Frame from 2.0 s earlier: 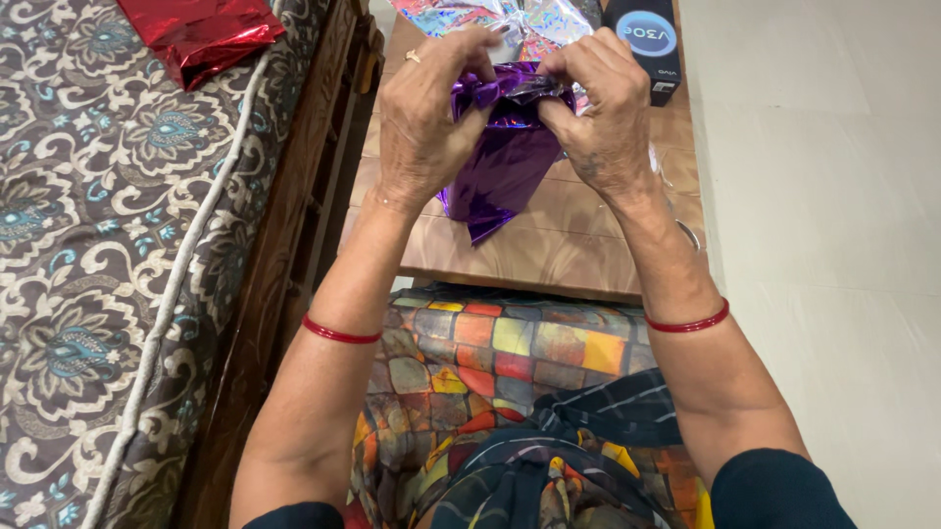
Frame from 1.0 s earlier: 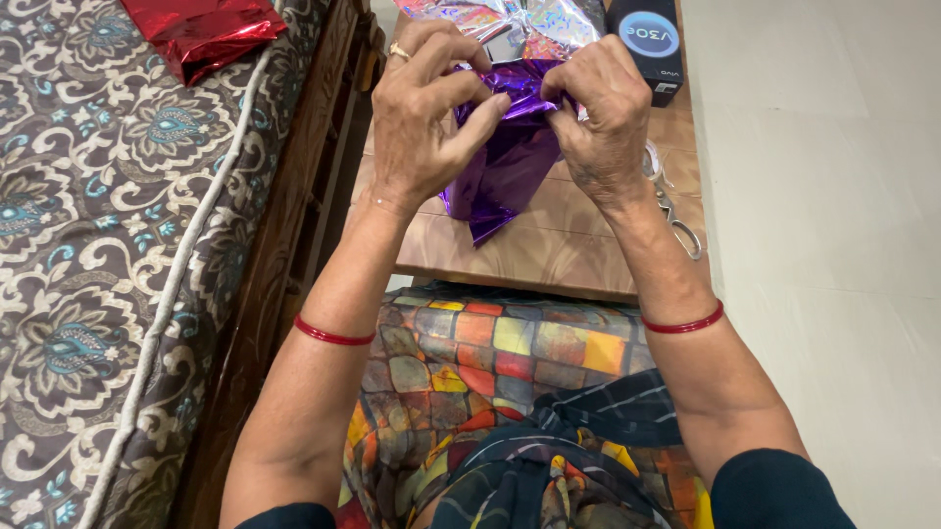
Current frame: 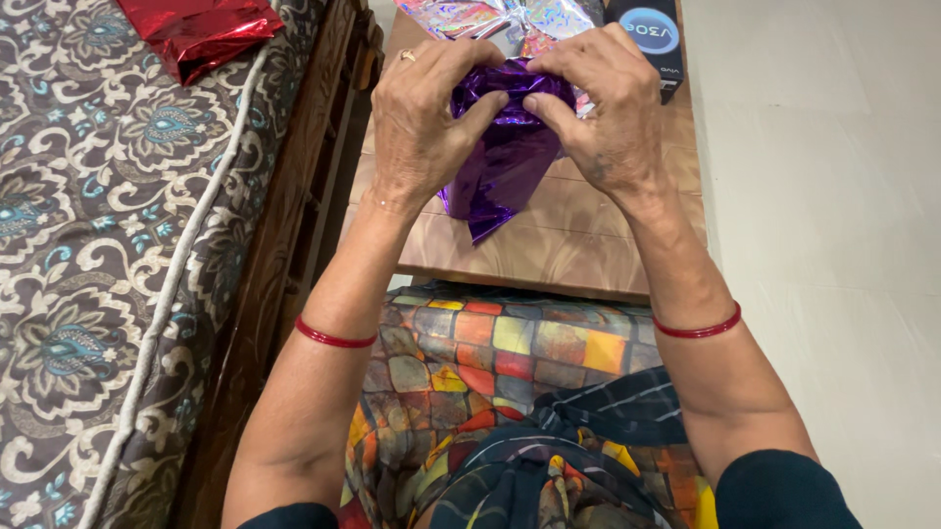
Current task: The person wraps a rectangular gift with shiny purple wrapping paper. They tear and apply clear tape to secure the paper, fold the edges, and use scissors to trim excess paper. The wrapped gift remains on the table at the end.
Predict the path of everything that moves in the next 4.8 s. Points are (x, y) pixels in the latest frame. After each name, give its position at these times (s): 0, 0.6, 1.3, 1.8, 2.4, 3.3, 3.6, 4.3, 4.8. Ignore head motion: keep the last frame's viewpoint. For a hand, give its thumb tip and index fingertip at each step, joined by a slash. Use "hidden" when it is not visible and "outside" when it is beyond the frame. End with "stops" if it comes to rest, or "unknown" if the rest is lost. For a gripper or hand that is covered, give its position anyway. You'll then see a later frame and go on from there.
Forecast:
left hand: (503, 95)/(491, 59) (488, 80)/(496, 71) (498, 123)/(507, 86) (506, 144)/(504, 101) (506, 140)/(500, 105) (512, 126)/(527, 95) (515, 125)/(527, 96) (505, 121)/(521, 93) (501, 125)/(520, 94)
right hand: (535, 104)/(538, 72) (547, 92)/(546, 78) (550, 106)/(539, 91) (562, 132)/(540, 104) (562, 158)/(536, 106) (562, 158)/(539, 100) (573, 166)/(550, 110) (603, 216)/(592, 205) (604, 211)/(592, 208)

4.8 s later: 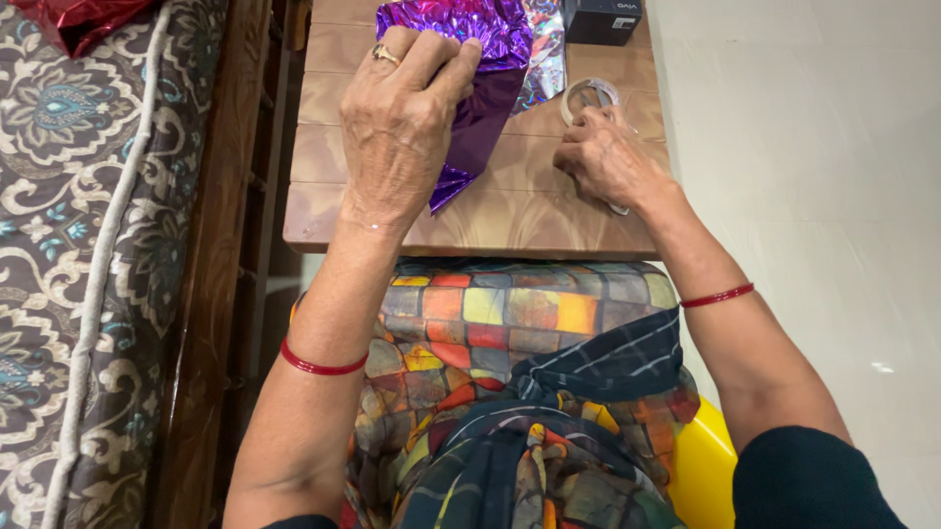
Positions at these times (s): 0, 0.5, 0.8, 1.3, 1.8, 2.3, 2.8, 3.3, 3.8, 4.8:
thin roll of clear tape: (591, 104) (591, 104) (591, 104) (591, 104) (579, 102) (563, 119) stops
thin white thread: hidden hidden hidden hidden hidden (629, 122) (628, 122) (627, 123) (595, 99) (609, 100)
left hand: (456, 80)/(475, 41) (456, 82)/(475, 43) (461, 77)/(473, 44) (462, 79)/(474, 47) (459, 83)/(471, 49) (459, 85)/(471, 49) (462, 85)/(472, 47) (464, 88)/(473, 32) (450, 62)/outside unknown
right hand: (574, 169)/(561, 166) (574, 167)/(569, 164) (578, 165)/(562, 160) (577, 176)/(579, 170) (580, 148)/(585, 140) (602, 90)/(604, 63) (600, 88)/(605, 39) (604, 68)/(600, 65) (600, 70)/(595, 70) (606, 69)/(602, 65)

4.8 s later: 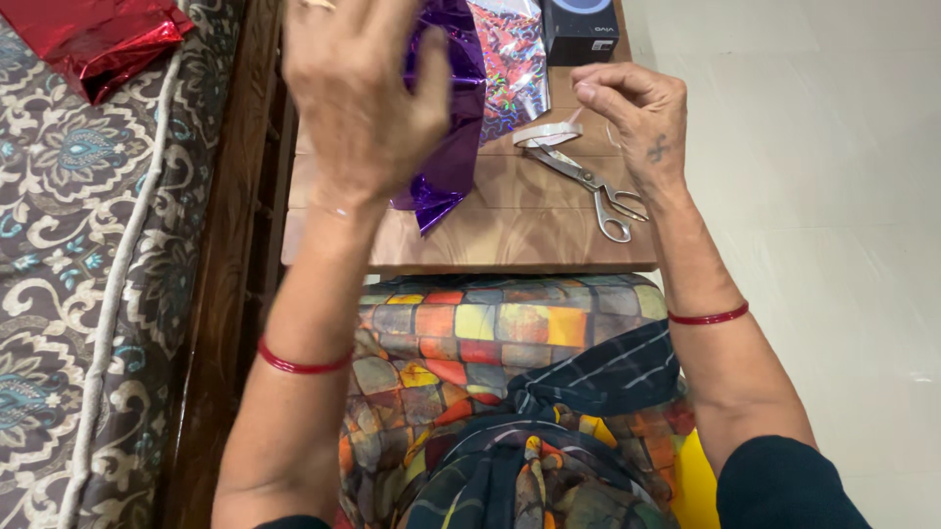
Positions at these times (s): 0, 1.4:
thin white thread: (591, 118) (618, 125)
right hand: (585, 89)/(582, 86) (612, 67)/(611, 56)

